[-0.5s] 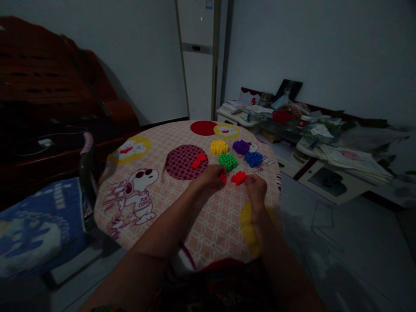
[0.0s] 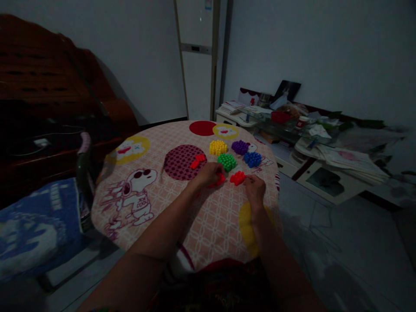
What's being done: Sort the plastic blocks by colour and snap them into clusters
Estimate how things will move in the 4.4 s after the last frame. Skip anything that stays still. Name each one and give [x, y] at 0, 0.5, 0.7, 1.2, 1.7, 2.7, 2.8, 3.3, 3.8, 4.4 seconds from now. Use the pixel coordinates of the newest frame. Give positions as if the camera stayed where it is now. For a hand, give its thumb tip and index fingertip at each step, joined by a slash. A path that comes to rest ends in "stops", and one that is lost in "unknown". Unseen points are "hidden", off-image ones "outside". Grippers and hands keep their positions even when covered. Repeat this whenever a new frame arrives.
red plastic block: [201, 158] [201, 158] [201, 158] [201, 158] [201, 158] [201, 158] [201, 158] [203, 159] [216, 157] hidden
left hand: [219, 178]/[223, 176] [232, 182]/[233, 179] [230, 182]/[233, 175] [230, 180]/[232, 174] [195, 166]/[195, 163] [231, 173]/[234, 175] [228, 169]/[231, 170] [204, 164]/[206, 158] [213, 156]/[214, 152] [243, 180]/[243, 180]

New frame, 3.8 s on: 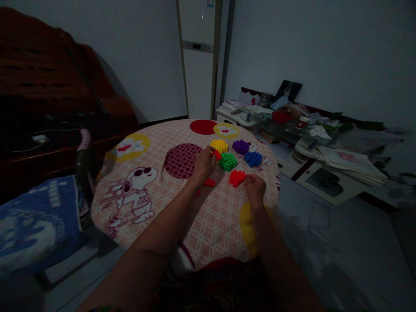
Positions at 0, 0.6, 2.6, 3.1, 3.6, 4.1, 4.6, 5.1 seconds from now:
red block cluster: [237, 178] [246, 178] [236, 179] stops
red plastic block: [210, 183] [210, 183] [210, 183] [210, 183] [213, 183] [220, 175] hidden hidden
left hand: [214, 155]/[215, 151] [244, 179]/[244, 179] [226, 171]/[229, 170] [221, 175]/[225, 171] [210, 186]/[210, 182] [218, 180]/[219, 179] [227, 183]/[227, 179] [227, 183]/[225, 177]

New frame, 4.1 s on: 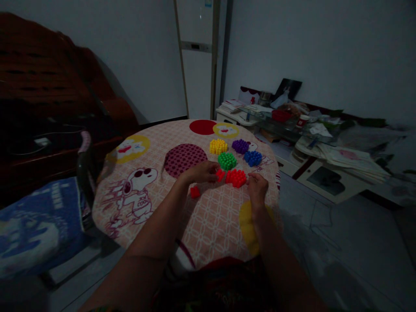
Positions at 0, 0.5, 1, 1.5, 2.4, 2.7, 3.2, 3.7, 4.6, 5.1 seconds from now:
red plastic block: [194, 192] [194, 192] [194, 192] [196, 195] [226, 184] hidden hidden hidden hidden hidden
left hand: [217, 180]/[219, 179] [226, 182]/[227, 179] [227, 183]/[225, 177] [198, 195]/[198, 190] [222, 182]/[226, 181] [234, 182]/[237, 181] [228, 180]/[227, 168] [232, 188]/[233, 174] [228, 186]/[227, 170] [212, 173]/[214, 174]

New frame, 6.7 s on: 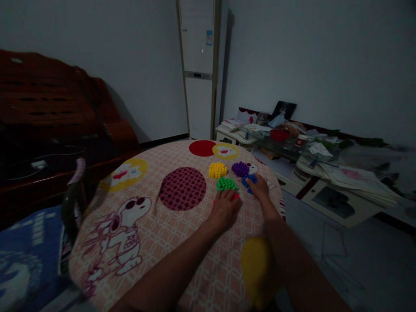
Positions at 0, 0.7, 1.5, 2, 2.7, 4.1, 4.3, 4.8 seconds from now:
green block cluster: [227, 185] [192, 178] hidden hidden hidden hidden hidden hidden
blue block cluster: [249, 182] [202, 192] [198, 200] [205, 200] hidden hidden hidden hidden
purple block cluster: [241, 169] [236, 171] [187, 180] [198, 193] hidden hidden hidden hidden
yellow block cluster: [218, 170] [218, 170] [218, 170] [201, 168] [207, 178] hidden hidden hidden
pile of mixed blocks: hidden [197, 187] [187, 190] [193, 193] [189, 190] [173, 180] [172, 181] [172, 189]
left hand: [240, 209]/[241, 203] [187, 183]/[181, 175] [175, 177]/[177, 171] [201, 173]/[200, 163] [205, 207]/[212, 189] [192, 191]/[197, 189] [186, 187]/[191, 184] [152, 180]/[151, 176]
right hand: [248, 178]/[252, 173] [230, 166]/[231, 161] [184, 189]/[180, 186] [232, 169]/[232, 166] unknown

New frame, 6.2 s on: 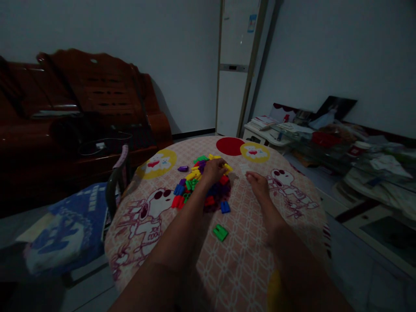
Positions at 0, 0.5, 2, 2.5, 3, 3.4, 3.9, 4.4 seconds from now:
yellow plastic block: [227, 167] [242, 179] [248, 174] stops
left hand: [223, 169]/[226, 166] [236, 178]/[241, 175] [239, 181]/[243, 172] [242, 181]/[244, 174] [242, 179]/[244, 173] [244, 176]/[243, 174] [242, 176]/[244, 176] [242, 179]/[246, 172]
right hand: [248, 176]/[245, 173] [243, 181]/[242, 180] [251, 176]/[249, 175] [250, 176]/[249, 175] [250, 178]/[248, 174] [258, 175]/[254, 171] [251, 174]/[249, 173] [250, 175]/[247, 175]

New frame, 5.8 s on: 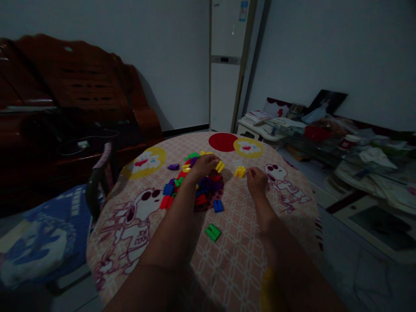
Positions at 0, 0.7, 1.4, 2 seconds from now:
yellow plastic block: [220, 166] [238, 174] [236, 173] hidden
left hand: [218, 162]/[222, 162] [238, 178]/[240, 172] [233, 177]/[236, 171] [237, 179]/[236, 167]
right hand: [249, 171]/[247, 175] [240, 168]/[239, 174] [254, 166]/[253, 170] [246, 166]/[242, 166]

